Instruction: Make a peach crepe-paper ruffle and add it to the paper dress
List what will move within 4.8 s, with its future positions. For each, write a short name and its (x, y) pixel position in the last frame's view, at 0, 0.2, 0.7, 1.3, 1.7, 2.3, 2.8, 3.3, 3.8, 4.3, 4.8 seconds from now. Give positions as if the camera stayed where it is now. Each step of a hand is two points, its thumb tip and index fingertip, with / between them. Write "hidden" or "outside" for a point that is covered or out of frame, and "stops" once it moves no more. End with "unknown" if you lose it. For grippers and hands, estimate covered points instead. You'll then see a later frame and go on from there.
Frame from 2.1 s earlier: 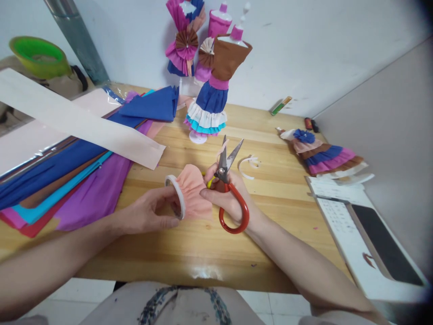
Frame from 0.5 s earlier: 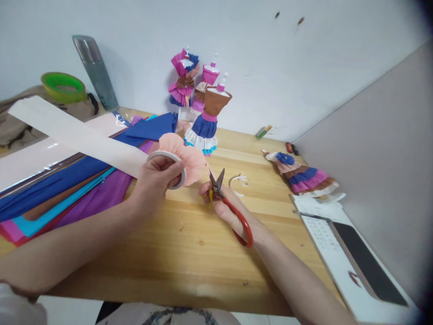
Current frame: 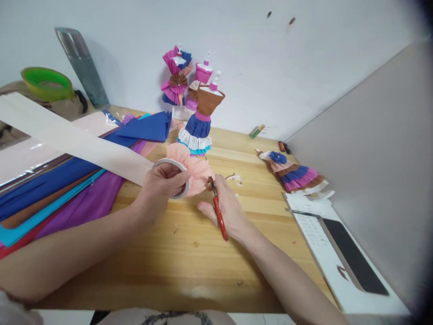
red and yellow handled scissors: (215, 195) (214, 195) (214, 194) (214, 193) (217, 190) (217, 196) (217, 196) (218, 196) (223, 191) (221, 185) (216, 191)
peach crepe-paper ruffle: (194, 170) (194, 172) (195, 172) (194, 170) (193, 167) (196, 176) (197, 179) (196, 176) (193, 167) (192, 169) (191, 157)
white tape roll: (170, 178) (173, 180) (174, 181) (174, 179) (172, 176) (175, 182) (176, 184) (175, 182) (172, 176) (171, 176) (168, 163)
left hand: (199, 171)/(185, 179) (201, 171)/(185, 180) (201, 173)/(189, 181) (200, 174)/(188, 179) (199, 172)/(187, 176) (202, 170)/(185, 182) (203, 172)/(186, 184) (200, 172)/(187, 181) (196, 168)/(184, 176) (193, 163)/(180, 173) (196, 176)/(191, 174)
right hand: (191, 202)/(200, 185) (190, 201)/(201, 187) (195, 200)/(196, 182) (201, 199)/(203, 199) (208, 195)/(209, 203) (193, 198)/(206, 180) (193, 197)/(207, 184) (196, 195)/(209, 193) (206, 188)/(215, 199) (218, 183)/(210, 198) (218, 193)/(200, 195)

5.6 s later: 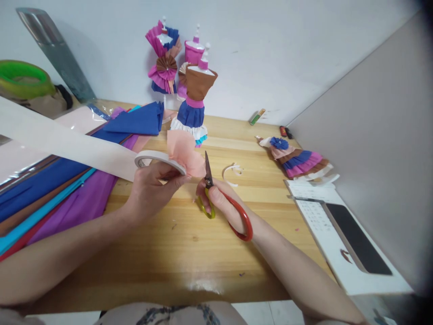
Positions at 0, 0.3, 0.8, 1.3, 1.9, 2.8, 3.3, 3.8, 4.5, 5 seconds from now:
peach crepe-paper ruffle: (187, 154) (186, 154) (186, 153) (185, 153) (180, 151) (181, 150) (181, 150) (181, 150) (180, 156) (177, 158)
left hand: (189, 175)/(188, 177) (186, 175)/(186, 178) (185, 173)/(185, 176) (189, 174)/(185, 174) (185, 167)/(179, 168) (185, 169)/(182, 172) (185, 170)/(183, 172) (185, 170)/(182, 172) (182, 159)/(171, 165) (181, 157)/(167, 166)
right hand: (210, 188)/(200, 199) (208, 187)/(202, 202) (207, 184)/(207, 204) (215, 183)/(207, 199) (204, 190)/(199, 195) (197, 192)/(198, 196) (199, 189)/(199, 198) (201, 187)/(202, 202) (208, 180)/(199, 196) (200, 190)/(194, 194)

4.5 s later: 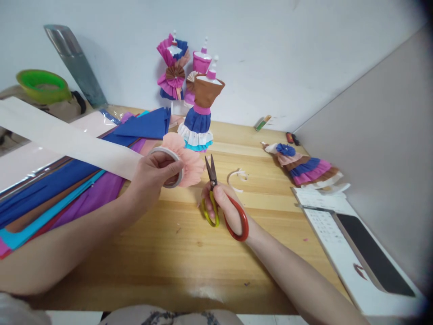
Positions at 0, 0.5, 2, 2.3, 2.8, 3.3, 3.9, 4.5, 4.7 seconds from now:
left hand: (190, 163)/(179, 169) (189, 162)/(175, 170) (194, 174)/(183, 172) (192, 171)/(183, 171) (187, 167)/(179, 169) (187, 166)/(180, 168) (192, 174)/(189, 176) stops
right hand: (215, 184)/(205, 200) (207, 194)/(200, 198) (200, 196)/(204, 196) (198, 194)/(207, 202) (199, 191)/(210, 202) (203, 193)/(208, 206) (205, 197)/(203, 201) (202, 193)/(202, 199) (202, 193)/(206, 202)

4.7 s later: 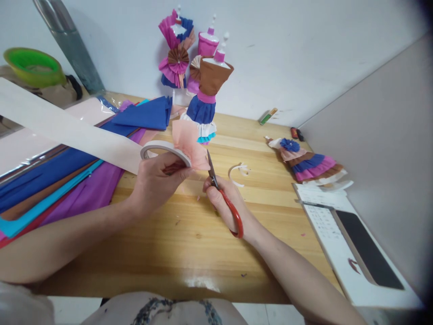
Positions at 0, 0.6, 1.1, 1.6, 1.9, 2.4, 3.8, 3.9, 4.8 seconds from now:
peach crepe-paper ruffle: (191, 145) (191, 146) (194, 149) (197, 152) (198, 154) (198, 154) (198, 157) (200, 160) (203, 163)
white tape roll: (166, 155) (166, 154) (169, 153) (173, 155) (174, 157) (174, 157) (175, 157) (177, 160) (178, 162)
left hand: (191, 168)/(190, 169) (195, 167)/(191, 169) (197, 168)/(190, 169) (196, 171)/(190, 173) (198, 174)/(192, 175) (197, 173)/(192, 174) (195, 175)/(190, 173) (197, 178)/(192, 176) (199, 182)/(193, 179)
right hand: (203, 186)/(207, 195) (209, 185)/(210, 199) (212, 187)/(206, 195) (215, 191)/(206, 198) (218, 189)/(212, 203) (218, 187)/(213, 201) (213, 192)/(213, 202) (214, 192)/(214, 202) (218, 192)/(208, 200)

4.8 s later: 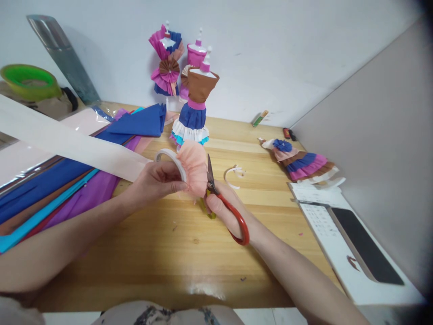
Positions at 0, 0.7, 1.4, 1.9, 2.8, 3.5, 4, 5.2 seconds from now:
peach crepe-paper ruffle: (195, 168) (193, 168) (192, 168) (196, 179) (198, 184) (185, 168) (192, 174) (189, 177)
white tape roll: (170, 169) (171, 169) (171, 170) (175, 178) (182, 182) (169, 181) (178, 183) (167, 180)
left hand: (192, 187)/(187, 185) (191, 184)/(186, 183) (189, 184)/(185, 182) (191, 189)/(191, 185) (192, 197)/(201, 182) (186, 172)/(172, 175) (191, 171)/(176, 177) (186, 166)/(178, 180)
right hand: (208, 196)/(202, 204) (204, 193)/(209, 204) (203, 192)/(205, 197) (204, 196)/(191, 185) (217, 185)/(204, 195) (197, 196)/(198, 181) (186, 198)/(194, 181) (205, 196)/(198, 197)

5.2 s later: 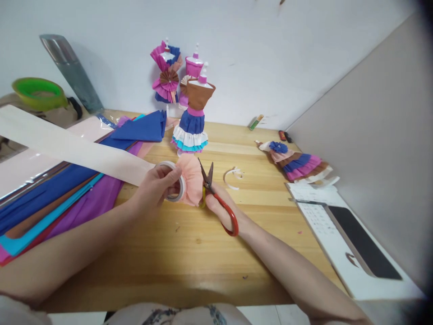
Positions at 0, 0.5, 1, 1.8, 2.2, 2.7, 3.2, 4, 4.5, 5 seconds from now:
white tape roll: (171, 181) (174, 184) (174, 183) (173, 184) (171, 180) (169, 176) (167, 173) (169, 178) (168, 176) (166, 175)
left hand: (189, 167)/(180, 181) (193, 170)/(179, 189) (193, 172)/(179, 187) (195, 173)/(181, 186) (193, 174)/(181, 183) (192, 176)/(178, 178) (190, 174)/(178, 175) (194, 184)/(182, 184) (194, 185)/(182, 182) (192, 187)/(179, 180)
right hand: (206, 195)/(200, 198) (208, 197)/(185, 189) (207, 195)/(187, 192) unknown

